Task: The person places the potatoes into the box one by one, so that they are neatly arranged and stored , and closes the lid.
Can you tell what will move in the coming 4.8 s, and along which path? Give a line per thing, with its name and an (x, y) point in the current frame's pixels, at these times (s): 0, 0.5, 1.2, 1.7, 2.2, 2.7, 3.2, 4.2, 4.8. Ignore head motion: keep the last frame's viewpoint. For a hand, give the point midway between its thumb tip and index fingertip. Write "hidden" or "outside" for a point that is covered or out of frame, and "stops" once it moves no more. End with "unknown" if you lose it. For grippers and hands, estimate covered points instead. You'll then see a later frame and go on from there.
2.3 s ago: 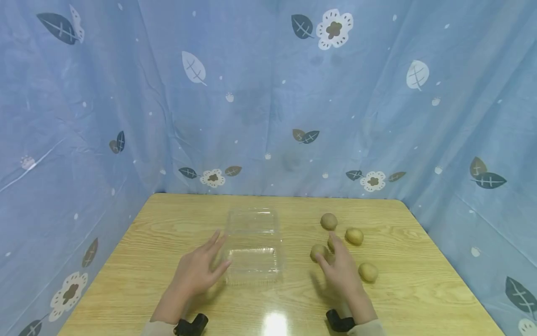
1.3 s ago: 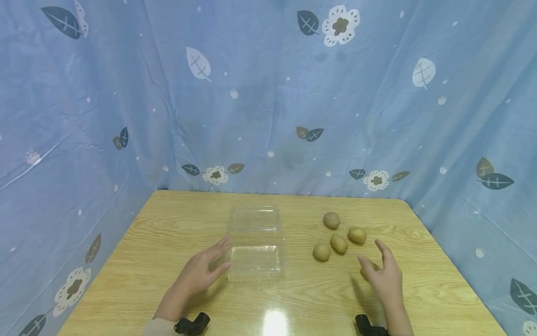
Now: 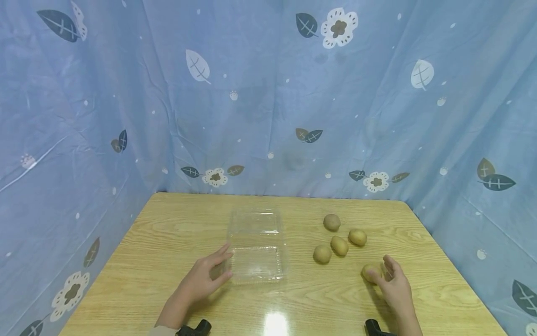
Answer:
right hand: (382, 264) (377, 265) (372, 268) (370, 270) (370, 272) (371, 271) (369, 270) stops

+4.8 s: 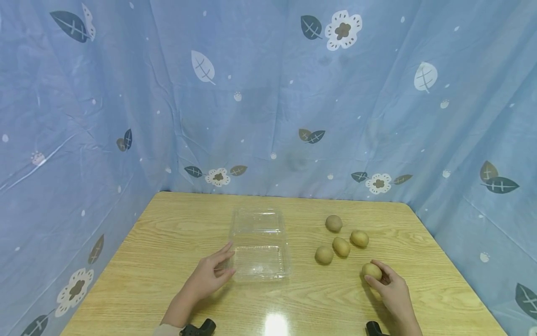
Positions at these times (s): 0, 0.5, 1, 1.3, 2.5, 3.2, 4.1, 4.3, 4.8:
small yellow potato: (373, 273) (364, 268) (344, 264) (339, 260) (315, 246) (296, 241) (271, 236) (267, 233) (256, 233)
right hand: (371, 268) (363, 264) (344, 263) (338, 259) (314, 244) (294, 240) (267, 235) (262, 233) (252, 232)

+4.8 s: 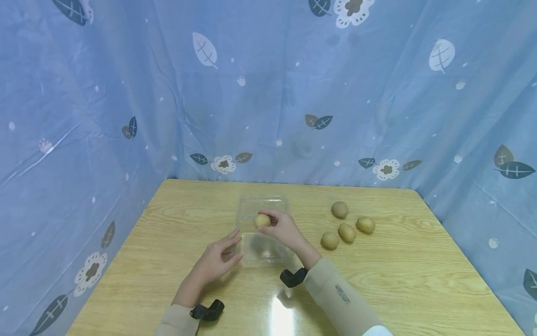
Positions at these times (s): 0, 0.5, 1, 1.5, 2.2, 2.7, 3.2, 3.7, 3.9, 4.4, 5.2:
small yellow potato: (263, 221) (255, 224) (251, 231) (249, 233) (248, 236) stops
right hand: (258, 220) (252, 224) (246, 229) (244, 233) (244, 236) (243, 237) (244, 238) (246, 240) (246, 240) (246, 236) (252, 228)

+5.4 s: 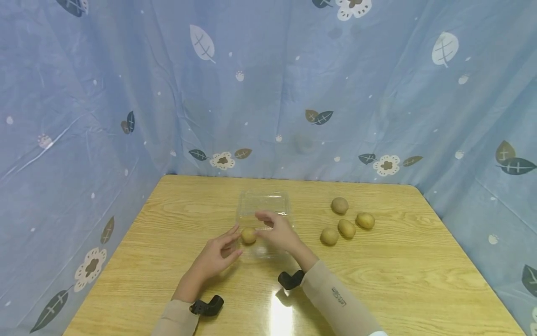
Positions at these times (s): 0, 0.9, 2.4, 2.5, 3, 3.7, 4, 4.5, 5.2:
right hand: (255, 223) (297, 217) (371, 220) (372, 220) (378, 216) (374, 215) (371, 216) stops

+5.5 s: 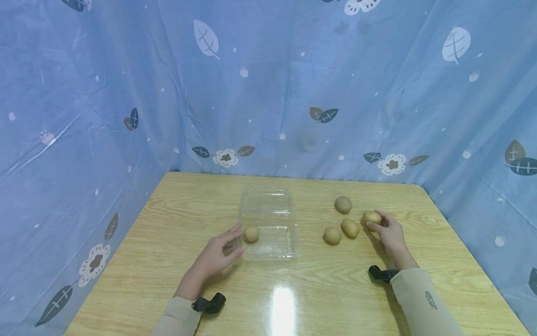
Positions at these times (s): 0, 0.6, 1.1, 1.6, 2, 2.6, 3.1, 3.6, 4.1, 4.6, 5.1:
oval yellow potato: (372, 218) (368, 210) (353, 208) (329, 216) (311, 220) (288, 220) (278, 220) (272, 218) (270, 221) (266, 227) (268, 229)
right hand: (375, 215) (372, 207) (354, 206) (329, 216) (312, 220) (288, 221) (277, 220) (272, 219) (269, 221) (265, 226) (266, 229)

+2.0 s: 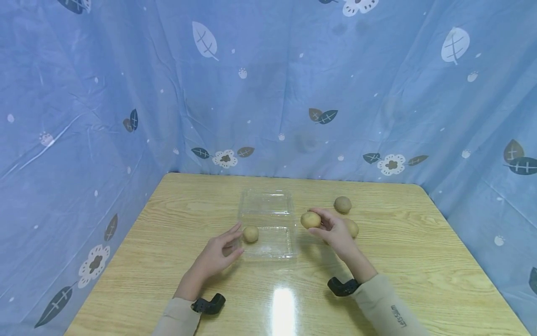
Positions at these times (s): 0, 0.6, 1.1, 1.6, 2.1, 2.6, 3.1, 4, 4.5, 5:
oval yellow potato: (310, 220) (288, 221) (277, 221) (271, 219) (270, 222) (266, 227) (267, 230) stops
right hand: (311, 220) (287, 221) (277, 220) (271, 219) (268, 222) (264, 226) (266, 230) (265, 233) (266, 235) (266, 230)

